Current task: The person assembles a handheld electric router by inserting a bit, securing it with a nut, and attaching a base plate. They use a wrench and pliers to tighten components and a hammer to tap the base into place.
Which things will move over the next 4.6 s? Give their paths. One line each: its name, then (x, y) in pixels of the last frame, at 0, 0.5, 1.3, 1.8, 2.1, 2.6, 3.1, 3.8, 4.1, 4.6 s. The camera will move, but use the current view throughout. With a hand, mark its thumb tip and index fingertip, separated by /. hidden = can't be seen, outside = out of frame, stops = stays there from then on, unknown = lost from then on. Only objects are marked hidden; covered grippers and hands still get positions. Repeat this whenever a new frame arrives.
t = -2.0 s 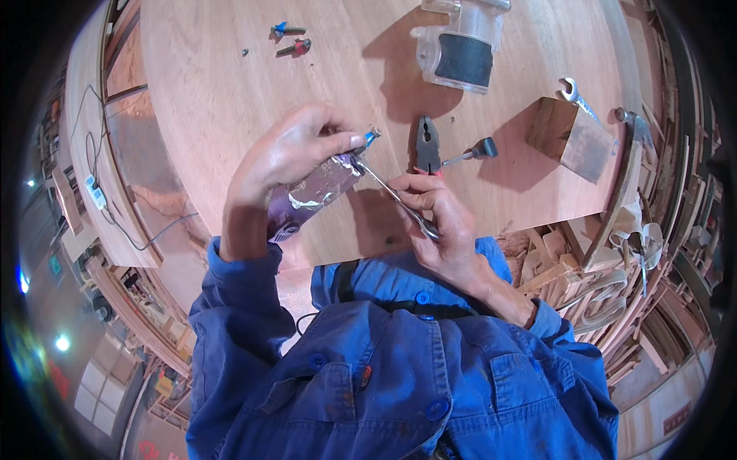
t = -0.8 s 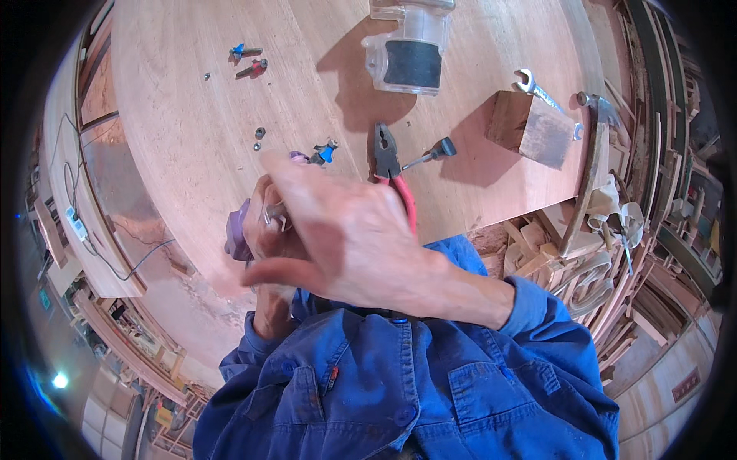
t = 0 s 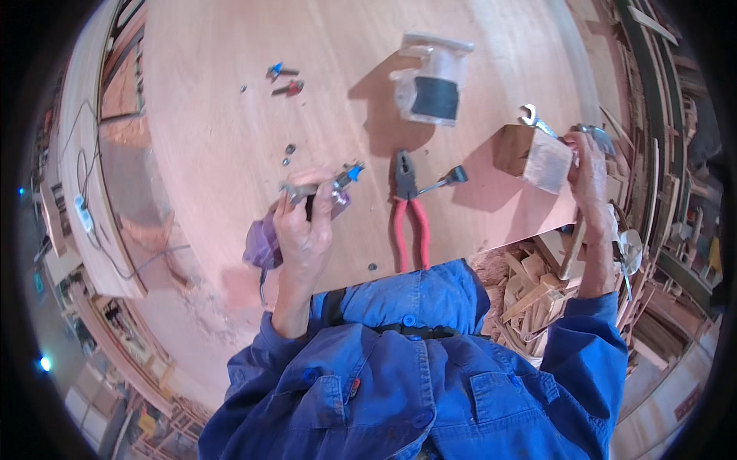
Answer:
purple electric trim router: (288, 225) (276, 236) (279, 236) (278, 235) (278, 236) (273, 238) (277, 237) (279, 234) (298, 219) (293, 223)
small open-end wrench: (309, 190) (308, 194) (309, 195) (314, 202) (318, 206) (316, 203) (309, 204) (306, 204) (319, 203) (316, 221)
large open-end wrench: (548, 130) (483, 183) (374, 214) (363, 204) (306, 125) (369, 168) (377, 224) (373, 220) (367, 223) (362, 216)
left hand: (323, 185)/(323, 181) (326, 188)/(321, 183) (329, 187)/(323, 184) (330, 192)/(326, 186) (333, 192)/(326, 189) (332, 190)/(327, 185) (331, 190)/(324, 187) (326, 192)/(322, 187) (301, 207)/(316, 209) (277, 194)/(311, 213)
right hand: (569, 156)/(567, 137) (514, 221)/(502, 190) (395, 246)/(380, 211) (342, 209)/(350, 200) (284, 115)/(311, 121) (346, 167)/(367, 165) (370, 253)/(375, 236) (380, 251)/(374, 229) (369, 250)/(366, 231) (357, 246)/(359, 218)

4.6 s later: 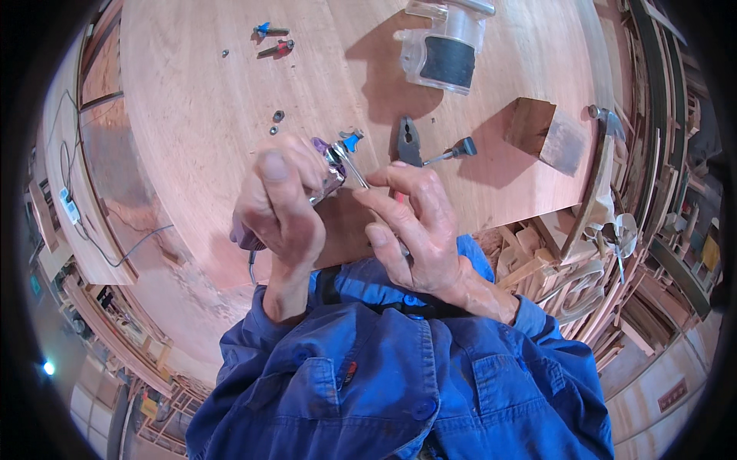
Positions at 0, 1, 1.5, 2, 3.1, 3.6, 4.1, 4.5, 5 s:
purple electric trim router: (288, 198) (290, 197) (298, 188) (299, 188) (260, 220) (258, 221) (264, 208) (304, 198) (303, 208)
small open-end wrench: (316, 195) (297, 153) (289, 136) (289, 132) hidden hidden (218, 154) (253, 191) (253, 191)
large open-end wrench: (367, 189) (356, 151) (369, 148) (385, 157) hidden hidden (425, 170) (459, 178) (459, 178)
left hand: (269, 165)/(309, 185) (241, 155)/(298, 176) (227, 75)/(259, 104) (228, 60)/(266, 96) (232, 114)/(288, 137) (219, 115)/(284, 124) (228, 112)/(258, 131) (349, 180)/(317, 145) (354, 184)/(327, 153)
right hand: (361, 224)/(365, 192) (385, 147)/(384, 174) (433, 120)/(401, 161) (442, 168)/(411, 191) (276, 65)/(310, 151) (250, 51)/(270, 85) (429, 149)/(453, 174) (376, 143)/(389, 122) (348, 133)/(355, 144)

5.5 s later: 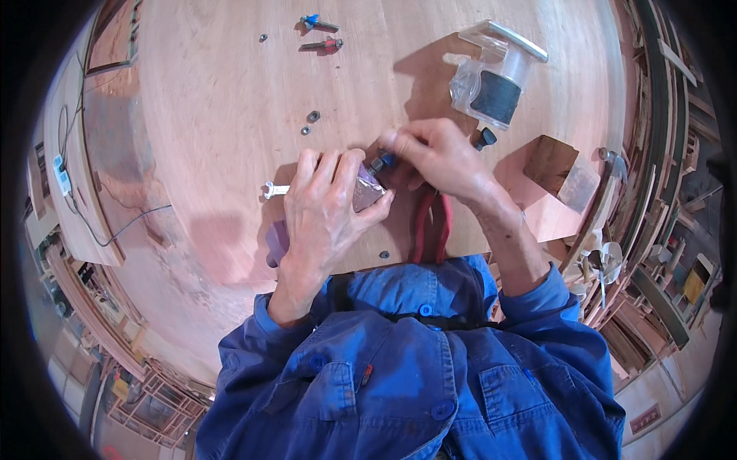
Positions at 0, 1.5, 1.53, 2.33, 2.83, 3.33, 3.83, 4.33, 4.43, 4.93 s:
purple electric trim router: (325, 209) (337, 193) (337, 192) (345, 202) (352, 200) (321, 220) (312, 221) (309, 225) (304, 237) (304, 235)
small open-end wrench: (282, 190) (282, 190) (282, 190) (320, 167) (344, 174) (329, 186) (332, 185) hidden hidden hidden
large open-end wrench: hidden (498, 198) (499, 198) (510, 223) (521, 210) (447, 200) (424, 215) (432, 244) (432, 253) (418, 236)
left hand: (380, 194)/(359, 162) (379, 195)/(351, 147) (378, 194)/(350, 146) (268, 122)/(286, 94) (313, 141)/(326, 121) (345, 171)/(339, 140) (363, 156)/(362, 154) (306, 130)/(356, 135) (296, 141)/(328, 149) (293, 130)/(282, 114)
right hand: (385, 134)/(384, 146) (498, 210)/(503, 195) (496, 210)/(501, 194) (497, 220)/(496, 206) (498, 212)/(498, 196) (426, 206)/(425, 187) (418, 215)/(412, 198) (382, 216)/(388, 206) (372, 230)/(378, 226) (342, 202)/(357, 218)

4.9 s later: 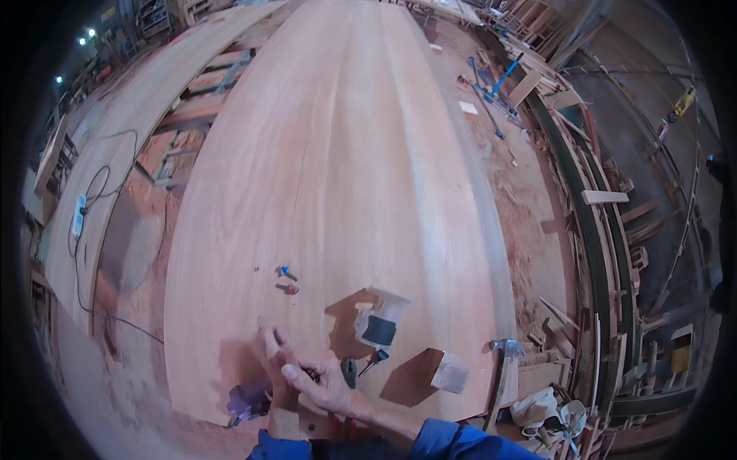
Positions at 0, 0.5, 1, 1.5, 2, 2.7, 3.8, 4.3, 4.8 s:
purple electric trim router: (258, 398) (261, 389) (263, 387) (268, 385) (266, 393) (274, 380) (281, 389) stops
small open-end wrench: hidden hidden hidden hidden (285, 357) (230, 384) (232, 311) (227, 306) (227, 306)
large open-end wrench: (311, 375) hidden hidden hidden (347, 406) (373, 399) stops
bolt with black knob: (373, 361) (373, 361) (373, 361) (373, 361) (373, 361) (373, 361) (373, 361) (377, 355) (387, 366)
small dark metal nut: (311, 427) (311, 427) (311, 427) (311, 427) (311, 427) (311, 427) (311, 427) (311, 427) (315, 404)
left hand: (267, 332)/(262, 320) (274, 294)/(292, 312) (268, 296)/(285, 314) (271, 301)/(284, 318) (245, 304)/(267, 324) (298, 384)/(277, 352) (246, 309)/(239, 299) (311, 425)/(306, 418) (318, 403)/(312, 400)
right hand: (287, 365)/(293, 378) (271, 295)/(280, 333) (273, 284)/(279, 324) (264, 272)/(271, 303) (343, 400)/(366, 414) (325, 361)/(321, 350) (391, 398)/(382, 389) (387, 359)/(376, 345) (388, 368)/(389, 359)

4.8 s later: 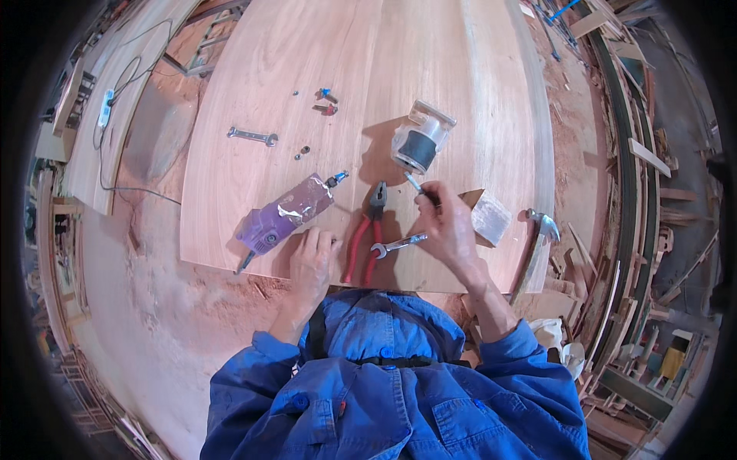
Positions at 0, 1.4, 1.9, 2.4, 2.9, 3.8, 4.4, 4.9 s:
bolt with black knob: (421, 190) (418, 168) (423, 177) stops
clear plastic router base with black grip: (421, 138) (408, 136) (410, 143) (407, 144) (413, 146) (414, 144) (409, 139) (409, 139)
small dark metal nut: (334, 242) hidden (383, 145) (383, 148) hidden hidden (397, 158) hidden
left hand: (338, 243)/(332, 238) (388, 137)/(385, 132) (395, 152)/(393, 153) (392, 153)/(394, 155) (393, 155)/(399, 157) (393, 174)/(412, 154) (390, 168)/(406, 151) (388, 169)/(407, 151)
right hand: (421, 199)/(424, 191) (423, 171)/(417, 171) (418, 184)/(424, 176) (419, 179)/(422, 169) (422, 180)/(424, 169) stops

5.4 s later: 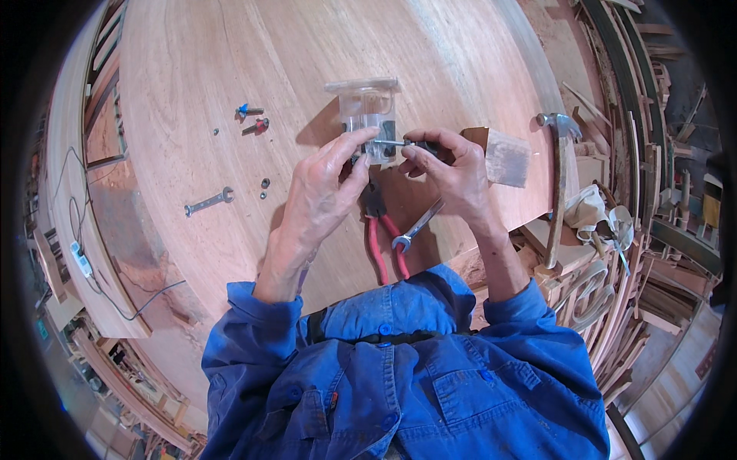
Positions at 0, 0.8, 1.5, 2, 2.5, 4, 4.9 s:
bolt with black knob: (409, 144) (405, 145) (406, 144) (405, 140) (401, 148) (396, 149) (394, 148)
small dark metal nut: hidden hidden (351, 141) (368, 135) (365, 141) stops
left hand: (361, 160)/(373, 131) (364, 160)/(376, 130) (345, 140)/(349, 129) (364, 136)/(363, 125) (356, 140)/(355, 131) (354, 149)/(359, 134) (358, 149)/(363, 134)
right hand: (410, 149)/(405, 138) (407, 147)/(401, 141) (407, 142)/(401, 141) (408, 142)/(401, 139) (403, 147)/(394, 144) stops

